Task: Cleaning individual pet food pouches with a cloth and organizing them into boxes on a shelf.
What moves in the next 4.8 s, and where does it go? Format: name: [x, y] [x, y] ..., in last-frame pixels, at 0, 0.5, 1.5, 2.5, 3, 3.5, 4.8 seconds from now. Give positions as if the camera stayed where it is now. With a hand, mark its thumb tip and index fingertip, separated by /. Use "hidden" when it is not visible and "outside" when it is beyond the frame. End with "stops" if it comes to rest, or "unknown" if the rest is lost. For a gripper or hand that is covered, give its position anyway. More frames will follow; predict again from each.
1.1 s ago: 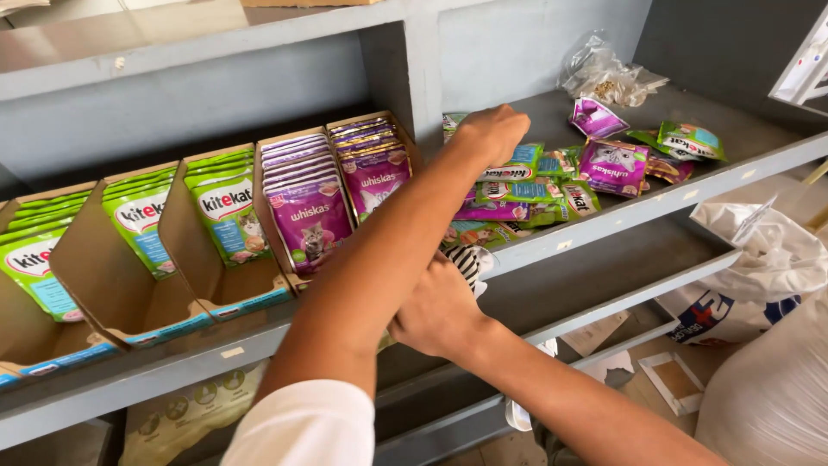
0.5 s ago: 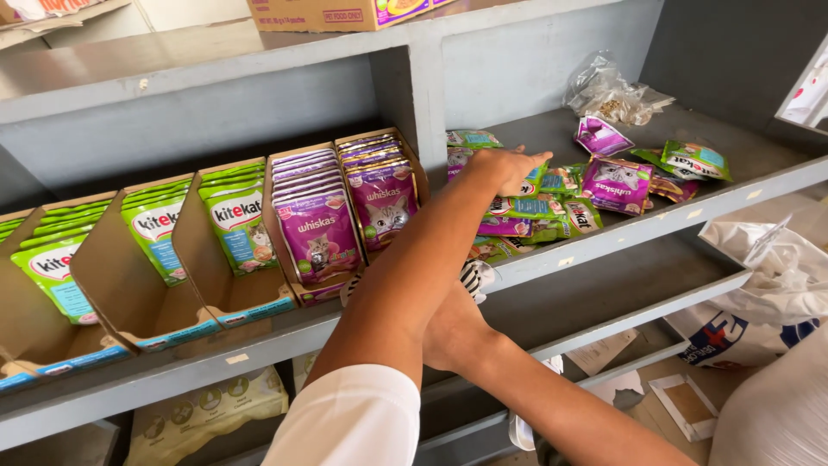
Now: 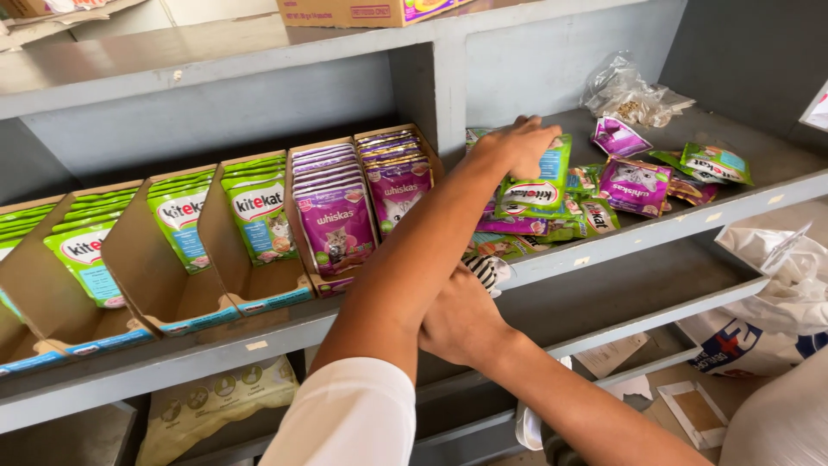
green Kitekat pouch: [537, 179] [492, 149] [315, 271] [303, 291] [298, 301] [308, 315] [293, 304]
striped grey cloth: [484, 272] [419, 304] [383, 275] [291, 317] [302, 294] [283, 317] [286, 309]
left hand: [528, 169]/[559, 141] [459, 190]/[444, 170] [283, 308]/[296, 259] [225, 313]/[297, 272] [237, 315]/[300, 271] [249, 314]/[308, 273] [214, 319]/[291, 270]
right hand: [400, 312]/[419, 308] [405, 310]/[408, 276] [369, 253]/[374, 233] [277, 366]/[259, 297] [285, 339]/[269, 277] [285, 349]/[262, 285] [282, 352]/[264, 289]

